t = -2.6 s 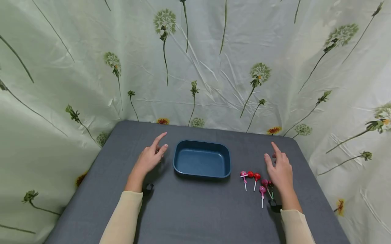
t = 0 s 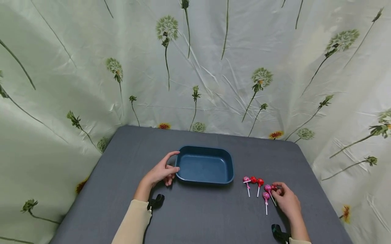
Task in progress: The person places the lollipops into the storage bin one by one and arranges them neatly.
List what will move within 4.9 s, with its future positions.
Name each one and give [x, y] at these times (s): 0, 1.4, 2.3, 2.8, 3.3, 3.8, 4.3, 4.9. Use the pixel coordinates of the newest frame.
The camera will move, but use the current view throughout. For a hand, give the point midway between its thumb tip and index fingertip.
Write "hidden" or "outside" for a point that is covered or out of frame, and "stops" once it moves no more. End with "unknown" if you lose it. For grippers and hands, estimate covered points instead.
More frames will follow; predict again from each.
dark red lollipop with green stick: [274, 190] [264, 177] [242, 166] [227, 165] [218, 163] [211, 161] [205, 158] [199, 158]
right hand: [273, 190] [263, 173] [240, 162] [225, 161] [216, 161] [208, 158] [202, 155] [196, 155]

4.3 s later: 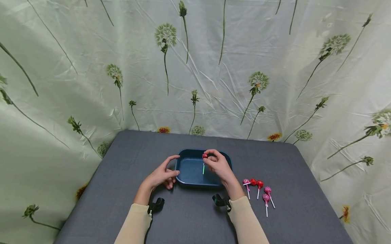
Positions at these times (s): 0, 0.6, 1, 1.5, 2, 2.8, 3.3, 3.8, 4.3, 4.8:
dark red lollipop with green stick: [204, 161] [198, 161] [194, 163] [189, 164] [186, 167] [185, 169] [185, 170] stops
right hand: [201, 157] [195, 158] [191, 159] [186, 161] [183, 165] [182, 167] stops

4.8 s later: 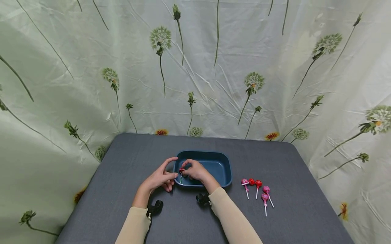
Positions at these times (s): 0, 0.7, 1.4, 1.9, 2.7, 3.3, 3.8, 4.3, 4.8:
right hand: [180, 172] [183, 165] [191, 159] [200, 156] [213, 154] [222, 155] [231, 156] [238, 159] [246, 162]

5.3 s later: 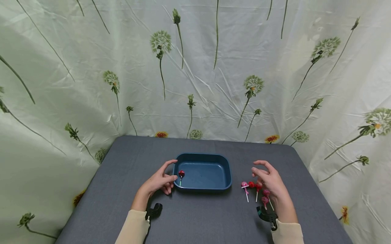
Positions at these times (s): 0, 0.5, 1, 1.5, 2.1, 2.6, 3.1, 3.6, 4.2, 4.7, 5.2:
pink lollipop with white stick: [268, 196] [268, 196] [268, 196] [268, 196] [268, 196] [268, 196] [268, 197] [269, 198] [269, 195] [270, 189] [266, 184]
right hand: [252, 166] [262, 172] [269, 180] [270, 185] [267, 190] [265, 192] [265, 193] [264, 193] [266, 191] [267, 184] [263, 179]

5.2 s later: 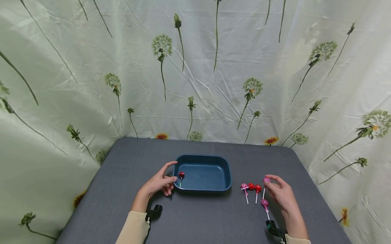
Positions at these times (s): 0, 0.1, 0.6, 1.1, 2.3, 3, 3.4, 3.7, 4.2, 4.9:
pink lollipop with white stick: [266, 185] [264, 184] [255, 178] [243, 170] [217, 165] [205, 166] [200, 168] [196, 170] [191, 172] [187, 176]
right hand: [263, 180] [262, 179] [252, 173] [241, 164] [213, 160] [202, 161] [196, 163] [193, 165] [187, 168] [184, 173]

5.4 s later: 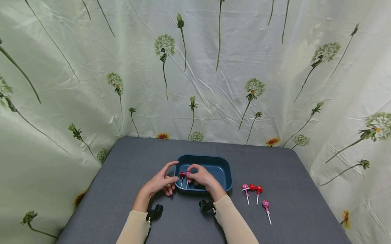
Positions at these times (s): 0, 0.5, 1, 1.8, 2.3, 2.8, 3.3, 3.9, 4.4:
right hand: [184, 175] [184, 175] [184, 176] [189, 168] [201, 165] [213, 166] [225, 166] [232, 167] [238, 170]

